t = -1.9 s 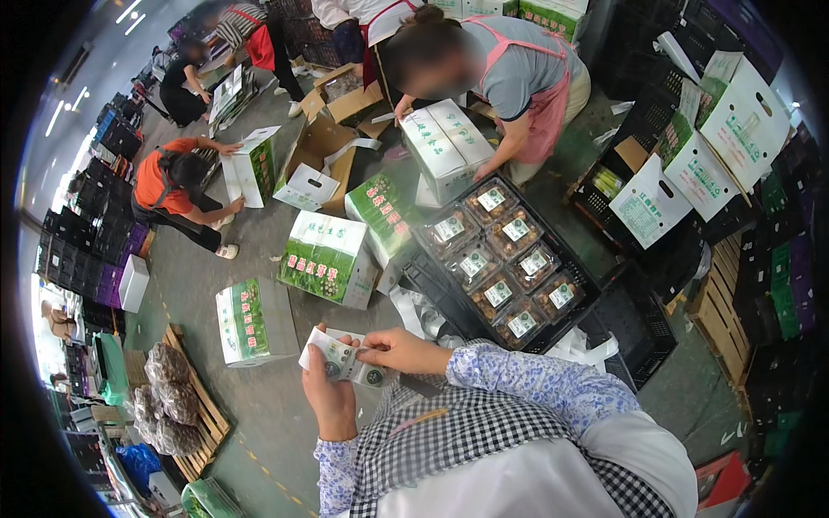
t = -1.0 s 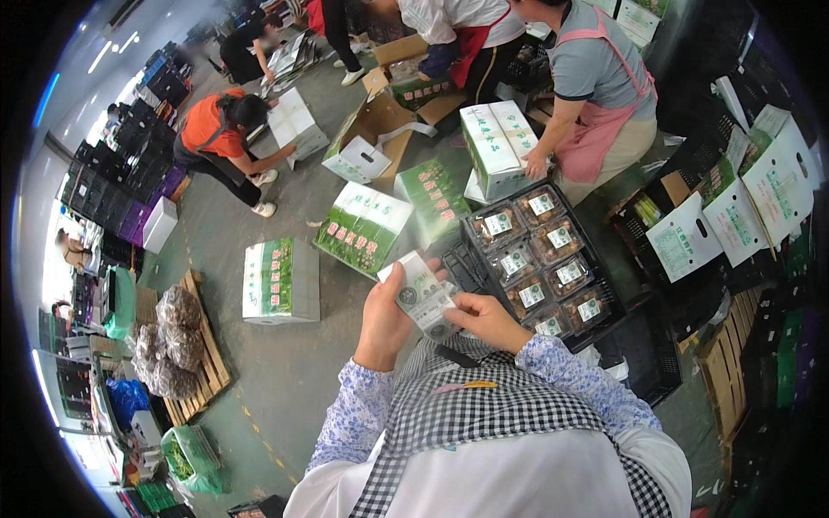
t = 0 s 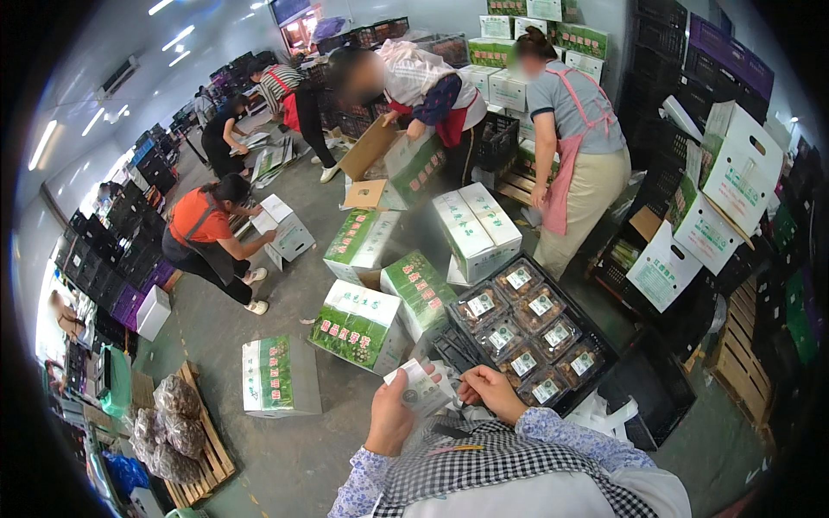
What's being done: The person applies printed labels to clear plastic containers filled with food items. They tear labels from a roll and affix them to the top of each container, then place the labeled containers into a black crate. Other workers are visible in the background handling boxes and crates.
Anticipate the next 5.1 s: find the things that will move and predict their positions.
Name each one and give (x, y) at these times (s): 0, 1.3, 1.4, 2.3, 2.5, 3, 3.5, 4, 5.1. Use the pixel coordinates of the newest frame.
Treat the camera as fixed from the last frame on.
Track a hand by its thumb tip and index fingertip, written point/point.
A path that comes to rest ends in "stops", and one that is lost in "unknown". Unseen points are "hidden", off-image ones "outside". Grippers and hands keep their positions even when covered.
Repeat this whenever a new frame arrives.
long white strip of printed labels: (421, 387) (440, 400) (441, 399) (441, 387) (436, 389) (439, 386) (468, 413) (466, 395) (428, 381)
left hand: (400, 370)/(419, 363) (423, 383)/(440, 377) (425, 384)/(443, 378) (428, 374)/(446, 364) (422, 375)/(440, 367) (427, 376)/(441, 368) (456, 399)/(470, 396) (456, 376)/(470, 378) (410, 362)/(429, 362)
right hand: (470, 376)/(463, 381) (497, 380)/(488, 384) (499, 382)/(490, 386) (468, 411)/(468, 410) (458, 410)/(463, 410) (478, 385)/(475, 378) (477, 416)/(474, 396) (481, 392)/(476, 379) (496, 414)/(497, 404)

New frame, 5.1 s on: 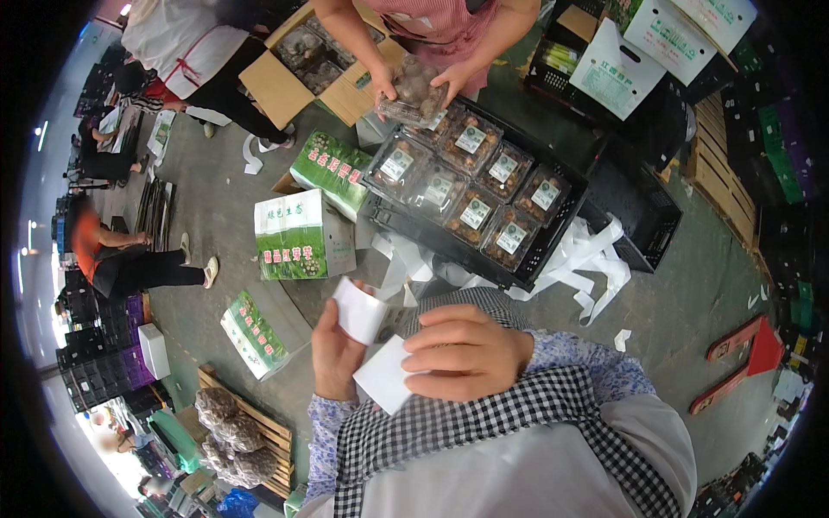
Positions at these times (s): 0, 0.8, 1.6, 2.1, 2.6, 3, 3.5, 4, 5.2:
long white strip of printed labels: (359, 311) (383, 295) (387, 294) (393, 289) (370, 278) (372, 277) (390, 254) (416, 253) (421, 251)
green and white printed label: (389, 374) (493, 243) (498, 229) (445, 189) (443, 183) stops
left hand: (327, 300)/(351, 285) (360, 288)/(377, 283) (367, 284)/(383, 283) (375, 279)/(391, 282) (354, 269)/(370, 270) (355, 268)/(373, 270) (373, 239)/(392, 244) (410, 248)/(425, 250) (406, 239)/(418, 240)
right hand: (427, 382)/(419, 380) (506, 249)/(509, 242) (506, 236)/(508, 233) (457, 192)/(461, 185) (453, 183)/(457, 175) (444, 189)/(454, 169) (423, 241)/(421, 233) (435, 257)/(436, 246) (522, 197)/(527, 190)

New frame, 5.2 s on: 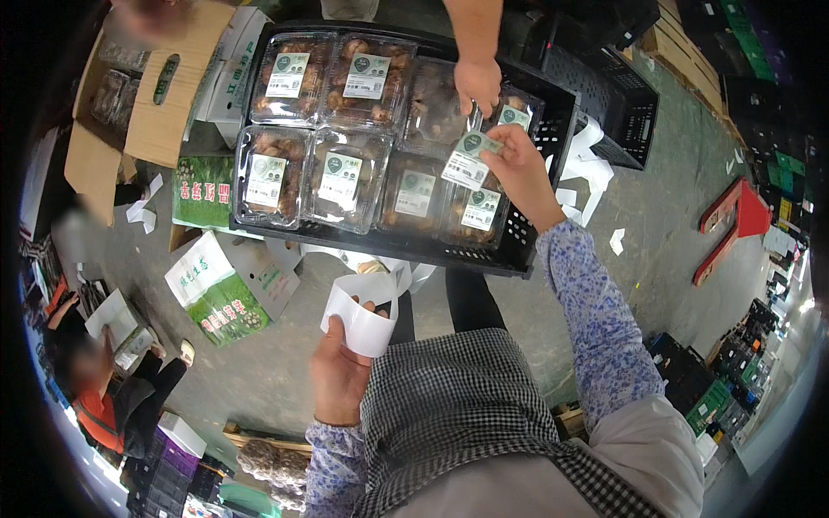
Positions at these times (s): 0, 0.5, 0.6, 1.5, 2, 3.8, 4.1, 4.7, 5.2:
long white strip of printed labels: (360, 319) (365, 308) (365, 308) (420, 226) (413, 210) (432, 196) (429, 204) (352, 341) (353, 395)
green and white printed label: (470, 159) (449, 116) (446, 115) (444, 115) (456, 135) (450, 111) (443, 116) (452, 112) (452, 112)
clear plastic food container: (438, 106) (438, 106) (438, 106) (444, 108) (456, 125) (450, 105) stops
left hand: (330, 318)/(348, 298) (336, 307)/(354, 291) (336, 307)/(357, 293) (391, 198)/(419, 183) (432, 179)/(430, 170) (450, 138)/(444, 135) (456, 184)/(436, 166) (316, 340)/(332, 297) (353, 395)/(365, 379)
right hand: (482, 155)/(487, 141) (460, 113)/(466, 96) (456, 112)/(462, 95) (466, 77)/(475, 62) (478, 105)/(481, 103) (471, 126)/(484, 115) (470, 114)/(486, 97) (412, 353)/(413, 343) (374, 410)/(359, 406)

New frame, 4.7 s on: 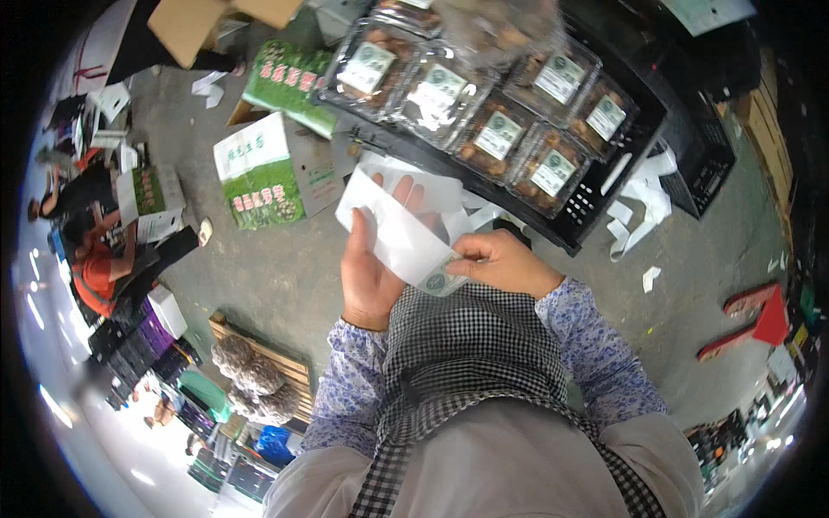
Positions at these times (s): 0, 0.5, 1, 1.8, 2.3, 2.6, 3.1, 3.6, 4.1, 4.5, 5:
long white strip of printed labels: (399, 236) (375, 292) (379, 274) (413, 255) (428, 260) (439, 252) (460, 276) (441, 249) (464, 247) (481, 256) (481, 265)
green and white printed label: hidden hidden (442, 275) (503, 142) stops
green and white printed label: hidden hidden hidden hidden hidden hidden hidden (613, 163) (612, 129) (619, 124) (619, 124)
left hand: (368, 215)/(397, 186) (373, 295)/(391, 282) (346, 265)/(368, 245) (386, 254)/(407, 244) (403, 250)/(427, 241) (415, 252)/(444, 241) (446, 274)/(466, 273) (412, 243)/(430, 231) (443, 243)/(459, 235) (460, 240)/(480, 241) (470, 271)/(487, 273)
right hand: (451, 271)/(453, 264) (392, 313)/(378, 302) (464, 278)/(465, 270) (511, 136)/(518, 122) (503, 187)/(513, 163) (466, 281)/(472, 273) (484, 304)/(478, 293) (624, 162)/(632, 154) (616, 127)/(625, 116) (544, 265)/(543, 227) (496, 293)/(501, 272)

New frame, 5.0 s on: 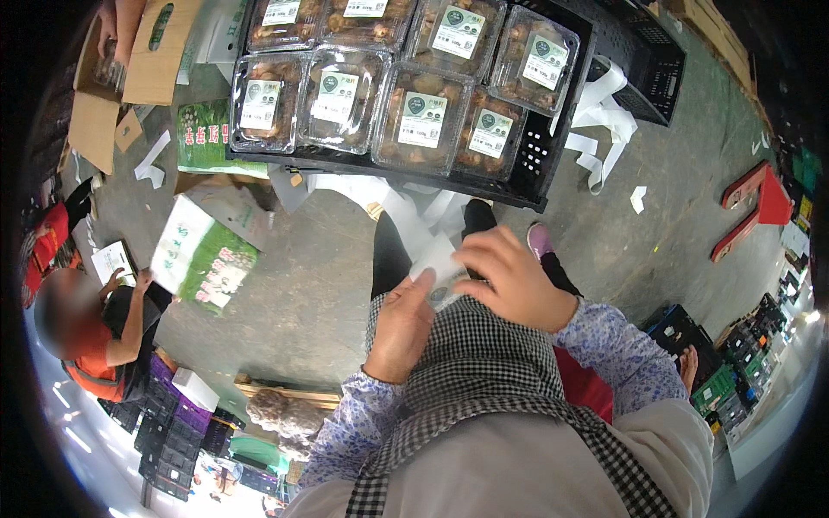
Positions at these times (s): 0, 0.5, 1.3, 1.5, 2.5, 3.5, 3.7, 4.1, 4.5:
long white strip of printed labels: (435, 263) (455, 271) (427, 284) (422, 285) (420, 277) (468, 191) (475, 188) (431, 220) (459, 317)
green and white printed label: hidden (465, 298) (572, 218) (538, 181) (502, 146) stops
clear plastic food container: hidden hidden (502, 146) (502, 146) (502, 146) (499, 133) (505, 129) (501, 138) (501, 138)
left hand: (426, 273)/(447, 267) (436, 270)/(465, 262) (403, 278)/(425, 269) (398, 280)/(419, 272) (399, 271)/(414, 261) (473, 180)/(475, 181) (472, 176)/(477, 177) (424, 230)/(441, 227) (460, 337)/(471, 342)
right hand: (461, 288)/(458, 264) (485, 323)/(480, 309) (586, 206)/(583, 191) (549, 169)/(544, 158) (500, 142)/(499, 119) (525, 126)/(543, 123) (529, 121)/(545, 120) (602, 65)/(586, 70) (643, 104)/(630, 106)

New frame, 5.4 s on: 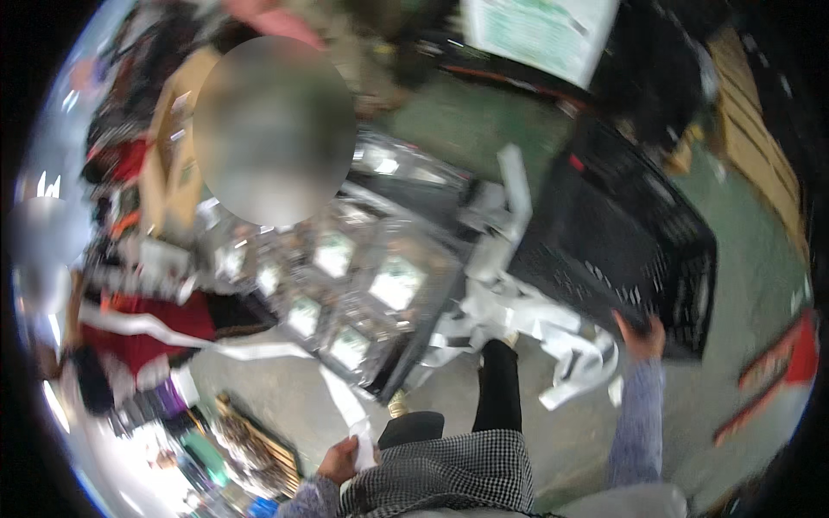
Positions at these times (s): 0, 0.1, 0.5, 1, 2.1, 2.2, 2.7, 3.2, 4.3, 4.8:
long white strip of printed labels: (359, 438) (354, 441) (332, 427) (158, 439) (192, 468) (191, 466) (171, 444) (179, 322) (179, 270) (155, 322)
empty black plastic crate: (619, 246) (623, 286) (587, 499) (285, 463) (255, 267) (248, 270) (236, 287) (201, 338) (181, 266) (234, 264)
left hand: (352, 439)/(369, 439) (345, 440)/(362, 438) (322, 429)/(338, 420) (150, 450)/(147, 438) (187, 473)/(188, 467) (186, 469)/(187, 462) (163, 444)/(160, 435) (181, 324)/(177, 305) (171, 269)/(181, 260) (145, 321)/(155, 314)
right hand: (650, 313)/(637, 303) (657, 372)/(644, 358) outside outside (239, 318)/(254, 300) (234, 324)/(249, 307) (223, 340)/(239, 322) (230, 481)/(243, 450) (208, 407)/(223, 387) (262, 363)/(268, 347)

